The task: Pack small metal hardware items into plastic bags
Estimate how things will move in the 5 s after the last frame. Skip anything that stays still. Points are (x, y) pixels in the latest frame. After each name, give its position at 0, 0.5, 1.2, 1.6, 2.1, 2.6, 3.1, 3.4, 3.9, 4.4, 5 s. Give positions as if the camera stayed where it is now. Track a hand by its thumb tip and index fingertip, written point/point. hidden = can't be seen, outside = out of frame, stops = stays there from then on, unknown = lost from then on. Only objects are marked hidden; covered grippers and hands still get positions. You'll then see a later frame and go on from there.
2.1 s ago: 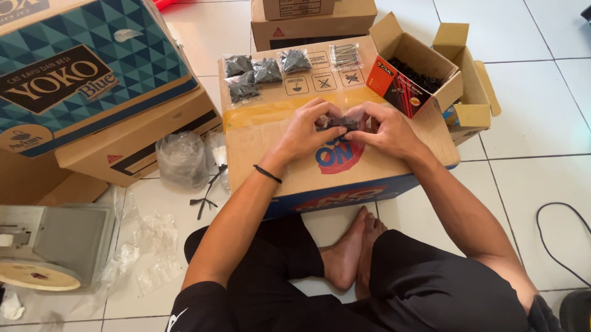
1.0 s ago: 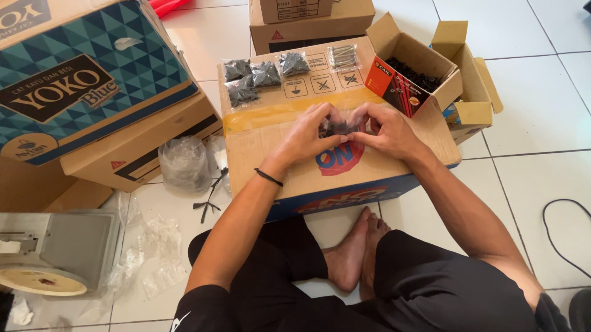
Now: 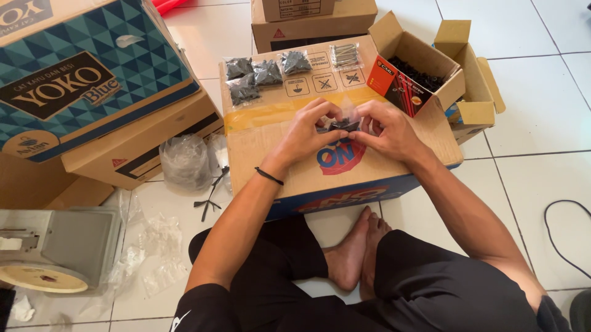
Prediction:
right hand: (348, 132)/(352, 117) (354, 131)/(360, 126) (357, 127)/(360, 121) (370, 123)/(359, 121) (349, 137)/(353, 124) (351, 137)/(353, 124) (351, 135)/(350, 118) (350, 135)/(352, 119) (351, 133)/(353, 118) (351, 132)/(355, 120) (352, 128)/(355, 117)

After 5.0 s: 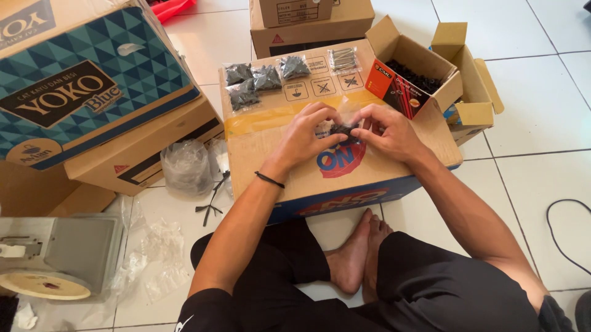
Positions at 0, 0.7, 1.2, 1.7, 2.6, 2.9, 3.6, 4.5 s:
left hand: (345, 138)/(339, 122) (345, 131)/(339, 115) (346, 134)/(339, 114) (347, 130)/(341, 119) (343, 120)/(341, 117) (341, 120)/(339, 117) (338, 118)/(330, 115) (339, 125)/(343, 121)
right hand: (351, 131)/(354, 120) (355, 130)/(355, 120) (351, 136)/(351, 119) (350, 136)/(347, 119) (353, 132)/(352, 121) (356, 127)/(354, 123) (361, 118)/(370, 119) (361, 119)/(363, 121)

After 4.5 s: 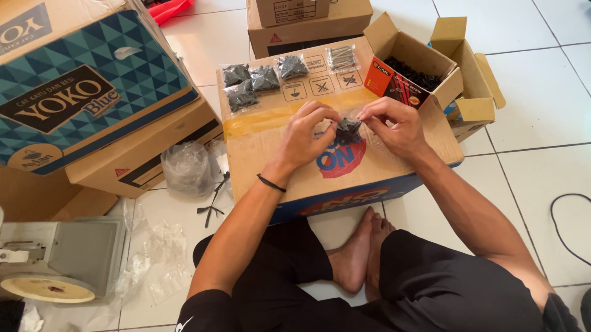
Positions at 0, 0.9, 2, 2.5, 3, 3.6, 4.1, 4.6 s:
small bag of black screws: (347, 131) (345, 129) (344, 135) (343, 135) (322, 107) (300, 84) (305, 83) (300, 84)
left hand: (336, 124)/(340, 120) (338, 137)/(340, 111) (341, 150)/(340, 126) (339, 150)/(339, 125) (321, 126)/(312, 103) (295, 96)/(281, 75) (298, 95)/(306, 87) (263, 84)/(254, 55)
right hand: (359, 117)/(361, 119) (353, 131)/(355, 113) (347, 144)/(348, 127) (345, 147)/(342, 121) (351, 135)/(352, 95) (353, 134)/(352, 97) (352, 134)/(351, 99) (353, 134)/(350, 101)

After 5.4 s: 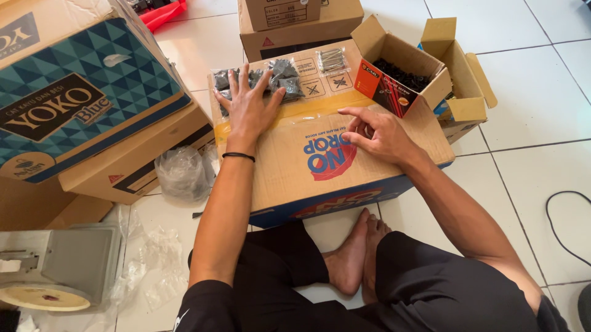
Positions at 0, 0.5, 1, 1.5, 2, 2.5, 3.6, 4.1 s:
small bag of black screws: (290, 89) (290, 89) (290, 89) (290, 89) (290, 89) (290, 89) (268, 94) (265, 99)
small bag of black screws: (283, 68) (283, 68) (283, 68) (283, 68) (283, 68) (283, 68) (265, 73) (264, 76)
left hand: (284, 89)/(272, 72) (292, 84)/(272, 64) (294, 66)/(262, 40) (287, 65)/(263, 63) (262, 104)/(262, 62) (262, 89)/(255, 59) (249, 83)/(250, 52) (185, 63)/(198, 58)
right hand: (345, 136)/(339, 112) (345, 137)/(339, 119) (345, 138)/(342, 127) (344, 136)/(340, 131) (344, 135)/(341, 132) (325, 115)/(321, 103) (285, 105)/(277, 72) (335, 162)/(332, 125)

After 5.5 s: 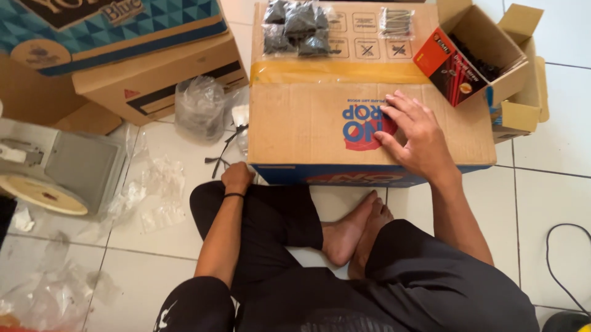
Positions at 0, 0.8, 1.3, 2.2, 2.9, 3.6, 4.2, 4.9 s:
empty clear plastic bag: hidden (214, 112) (364, 171) (393, 165) (382, 164) (390, 155) (384, 170) (390, 150)
left hand: (250, 173)/(245, 171) (218, 112)/(220, 108) (369, 164)/(366, 160) (371, 130)/(371, 109) (375, 160)/(372, 155) (376, 159)/(378, 152) (392, 190)/(393, 168) (376, 168)/(399, 134)
right hand: (374, 134)/(380, 107) (376, 136)/(381, 110) (382, 158)/(379, 137) (394, 141)/(390, 140) (410, 156)/(411, 153) (417, 158)/(405, 153) (414, 174)/(387, 166) (411, 169)/(409, 150)

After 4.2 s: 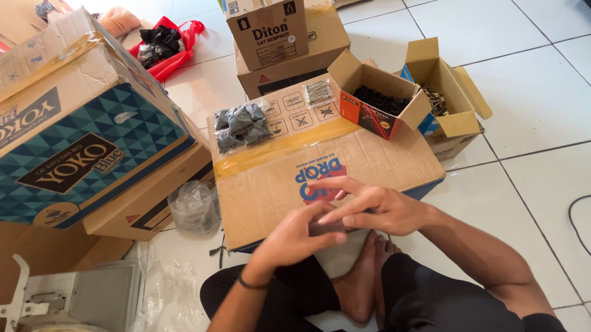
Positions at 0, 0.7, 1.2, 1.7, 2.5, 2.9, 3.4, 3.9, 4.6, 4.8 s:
empty clear plastic bag: (327, 224) (328, 204) (327, 206) (327, 206) (310, 147) (309, 145) (311, 146) (310, 147) (313, 149) (313, 150)
open blue and yellow box of brass screws: (440, 97) (440, 97) (440, 97) (440, 97) (440, 97) (449, 114) (462, 113) (465, 113) (442, 115) (442, 115)
long brass screw: hidden hidden hidden hidden hidden hidden hidden hidden (339, 143) (314, 154)
left hand: (346, 237)/(344, 215) (331, 220)/(338, 184) (329, 216)/(335, 181) (337, 222)/(336, 184) (303, 162)/(304, 134) (305, 155)/(304, 133) (304, 161)/(304, 135) (301, 160)/(303, 135) (305, 146)/(304, 125) (308, 146)/(307, 125)
right hand: (343, 222)/(319, 223) (339, 219)/(329, 204) (340, 212)/(332, 204) (337, 222)/(323, 223) (429, 96)/(440, 102) (453, 124)/(447, 119) (475, 121)/(466, 117) (474, 117)/(474, 114) (349, 143)/(349, 130) (324, 156)/(324, 144)

